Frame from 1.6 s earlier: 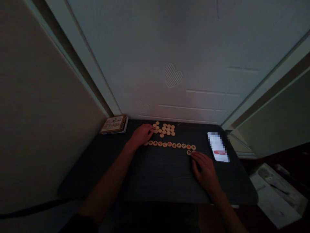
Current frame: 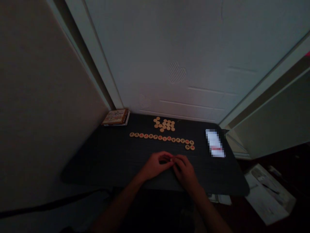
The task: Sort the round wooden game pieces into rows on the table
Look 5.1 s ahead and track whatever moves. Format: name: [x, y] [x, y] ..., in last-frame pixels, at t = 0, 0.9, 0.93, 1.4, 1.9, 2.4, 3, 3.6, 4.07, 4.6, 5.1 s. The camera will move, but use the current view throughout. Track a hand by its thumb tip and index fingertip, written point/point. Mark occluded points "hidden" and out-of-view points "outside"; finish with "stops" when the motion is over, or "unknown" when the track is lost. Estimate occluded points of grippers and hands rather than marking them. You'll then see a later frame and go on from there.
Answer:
round wooden piece with red character: [171, 160] [172, 156] [172, 156] [173, 157] [172, 154] [179, 152] [182, 147] stops
left hand: [174, 163]/[174, 158] [173, 158]/[173, 156] [173, 157]/[173, 156] [172, 157]/[175, 155] [172, 159]/[173, 155] [170, 157]/[172, 156] [171, 158]/[174, 159] stops
right hand: [175, 164]/[171, 160] [175, 163]/[172, 158] [175, 163]/[172, 158] [175, 163]/[173, 157] [175, 164]/[171, 156] [179, 156]/[179, 152] [179, 156]/[181, 147] stops

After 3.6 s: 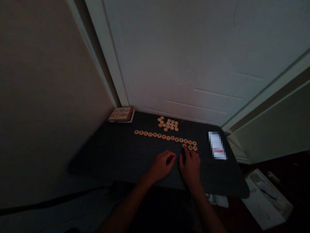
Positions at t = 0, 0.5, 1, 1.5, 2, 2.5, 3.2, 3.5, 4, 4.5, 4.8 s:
left hand: [175, 158]/[178, 159] [175, 158]/[177, 159] [175, 158]/[177, 160] [174, 159]/[177, 160] [175, 154]/[177, 154] [164, 117]/[164, 116] [166, 120]/[166, 120] [172, 123]/[172, 120] [173, 127]/[175, 123] [167, 133]/[164, 130] [170, 132]/[162, 130]
right hand: [182, 156]/[184, 146] [181, 155]/[184, 146] [183, 155]/[187, 147] [183, 155]/[184, 147] [187, 154]/[186, 147] [191, 154]/[188, 151] [192, 154]/[187, 154] stops

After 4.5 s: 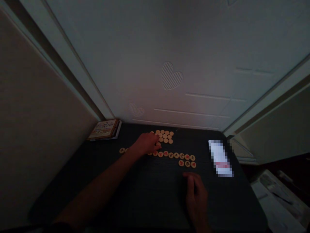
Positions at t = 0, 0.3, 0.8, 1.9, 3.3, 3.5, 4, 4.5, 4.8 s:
round wooden piece with dark character: [158, 145] [158, 146] [159, 145] [166, 186] [168, 180] [169, 178] [172, 177] [171, 174] [170, 172]
left hand: [161, 148]/[156, 145] [164, 146]/[155, 144] [160, 150]/[157, 148] [170, 193]/[169, 186] [172, 184]/[171, 180] [172, 183]/[172, 180] [171, 182]/[174, 174] [171, 176]/[171, 172] [168, 174]/[170, 171]
right hand: [191, 179]/[184, 177] [190, 178]/[184, 177] [189, 179]/[184, 176] [171, 191]/[166, 187] [171, 187]/[167, 179] [171, 186]/[168, 179] [174, 182]/[172, 174] [173, 181]/[171, 173] [174, 180]/[170, 172]

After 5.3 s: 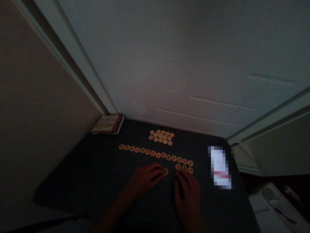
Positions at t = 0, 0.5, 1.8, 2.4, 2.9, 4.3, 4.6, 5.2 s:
round wooden piece with dark character: [166, 172] [172, 167] stops
round wooden piece with dark character: [152, 132] [152, 132] [152, 132] [151, 132] [147, 130] [171, 186] [171, 182] [170, 182]
left hand: [162, 176]/[166, 173] [168, 172]/[172, 169] [161, 151]/[164, 148] [152, 131]/[153, 131] [149, 132]/[149, 129] [172, 190]/[172, 187] [172, 185]/[172, 184] [170, 181]/[173, 184]
right hand: [177, 184]/[176, 173] [176, 184]/[178, 169] [184, 183]/[184, 172] [187, 184]/[186, 176] [188, 185]/[186, 179] [172, 193]/[169, 187] [172, 190]/[169, 184] [172, 189]/[171, 183]

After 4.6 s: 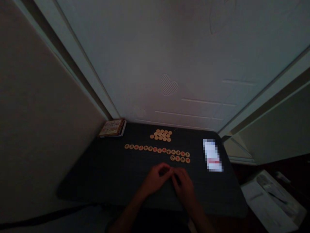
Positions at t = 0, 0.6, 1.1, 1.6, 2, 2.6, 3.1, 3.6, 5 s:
round wooden piece with dark character: [171, 170] [171, 169] [170, 168] [170, 167] [165, 162] [167, 162] [167, 160] [167, 159] [168, 157]
left hand: [173, 171]/[173, 171] [171, 168]/[174, 171] [172, 170]/[173, 172] [172, 169]/[171, 168] [165, 163]/[168, 159] [168, 164]/[168, 163] [166, 165]/[167, 164] [164, 165]/[168, 162] [165, 165]/[169, 160]
right hand: [173, 176]/[170, 171] [173, 175]/[172, 170] [174, 175]/[171, 167] [173, 174]/[170, 168] [176, 172]/[173, 167] [177, 171]/[174, 167] [173, 172]/[172, 161] [171, 171]/[171, 160] [173, 170]/[174, 161]

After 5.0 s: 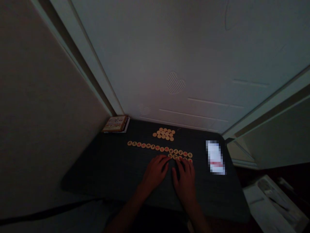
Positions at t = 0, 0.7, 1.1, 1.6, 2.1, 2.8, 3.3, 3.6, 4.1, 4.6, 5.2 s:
round wooden game piece: [155, 135] [155, 135] [155, 135] [155, 135] [155, 134] [155, 134] [174, 171] [173, 174] [173, 172] [172, 170] [173, 169]
left hand: [167, 164]/[172, 159] [167, 164]/[172, 159] [167, 164]/[171, 159] [167, 162]/[171, 157] [158, 136]/[159, 132] [157, 135]/[157, 132] [174, 173]/[175, 171] [174, 175]/[174, 174] [174, 172]/[174, 172] [173, 171]/[175, 169] [173, 171]/[174, 167]
right hand: [175, 170]/[176, 160] [175, 170]/[177, 160] [175, 170]/[178, 160] [176, 170]/[178, 160] [177, 169]/[179, 160] [177, 169]/[180, 160] [174, 176]/[173, 171] [172, 176]/[172, 174] [172, 176]/[171, 172] [173, 175]/[172, 170] [174, 175]/[173, 167]

